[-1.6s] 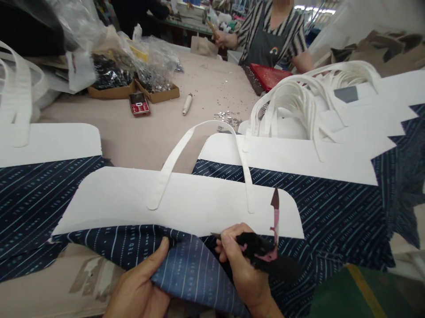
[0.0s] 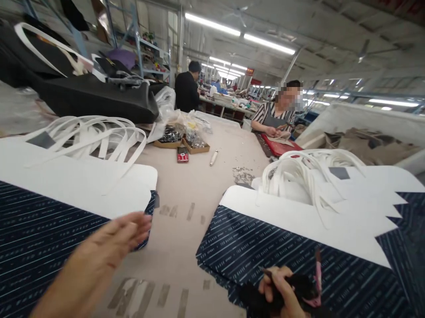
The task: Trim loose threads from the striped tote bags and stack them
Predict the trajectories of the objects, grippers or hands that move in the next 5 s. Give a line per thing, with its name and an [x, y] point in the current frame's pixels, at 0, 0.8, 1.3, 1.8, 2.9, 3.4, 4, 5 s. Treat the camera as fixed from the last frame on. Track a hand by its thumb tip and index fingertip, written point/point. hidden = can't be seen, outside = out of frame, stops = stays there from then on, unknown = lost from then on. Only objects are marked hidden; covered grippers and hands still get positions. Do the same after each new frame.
black and pink thread snips: [299, 284] [307, 292] [299, 291] [290, 291] outside [262, 304] [246, 316] outside
navy striped tote panel with white top: [299, 240] [310, 246] [273, 255] [230, 265] hidden [207, 279] [189, 280] [178, 279]
left hand: [139, 221]/[142, 215] [240, 239]/[232, 239] unknown
right hand: [272, 269]/[271, 284] [283, 275]/[279, 287] unknown

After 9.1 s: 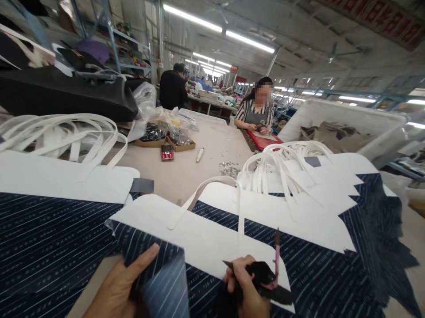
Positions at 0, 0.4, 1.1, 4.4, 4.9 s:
black and pink thread snips: [260, 273] [257, 277] [241, 294] hidden hidden
navy striped tote panel with white top: hidden [193, 274] [182, 287] [51, 200] [51, 200]
navy striped tote panel with white top: [286, 231] [286, 231] [286, 231] [275, 229] [237, 244]
right hand: [237, 259]/[234, 275] [231, 261]/[227, 278] [218, 275]/[213, 292] unknown

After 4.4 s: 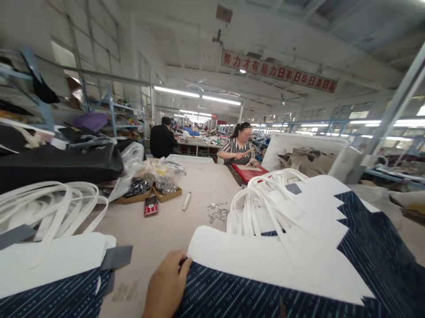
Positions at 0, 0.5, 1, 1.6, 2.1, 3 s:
navy striped tote panel with white top: [272, 284] outside outside outside outside outside

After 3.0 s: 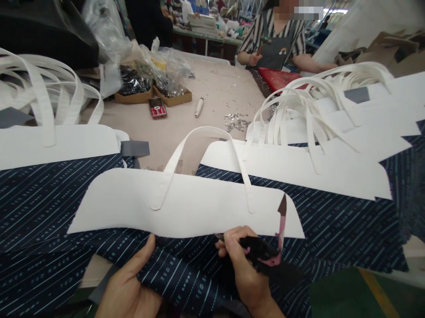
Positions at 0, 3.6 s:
black and pink thread snips: [258, 248] [272, 237]
navy striped tote panel with white top: [186, 238] [3, 167]
right hand: [228, 234]/[222, 249] [241, 223]/[238, 240]

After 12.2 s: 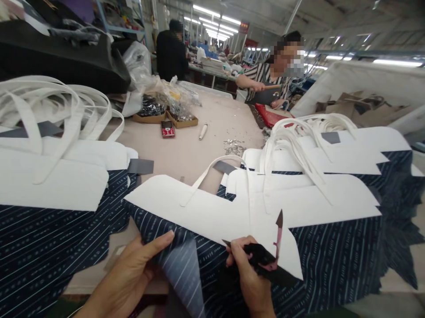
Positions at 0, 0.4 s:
left hand: [173, 235]/[165, 221] [195, 221]/[196, 221]

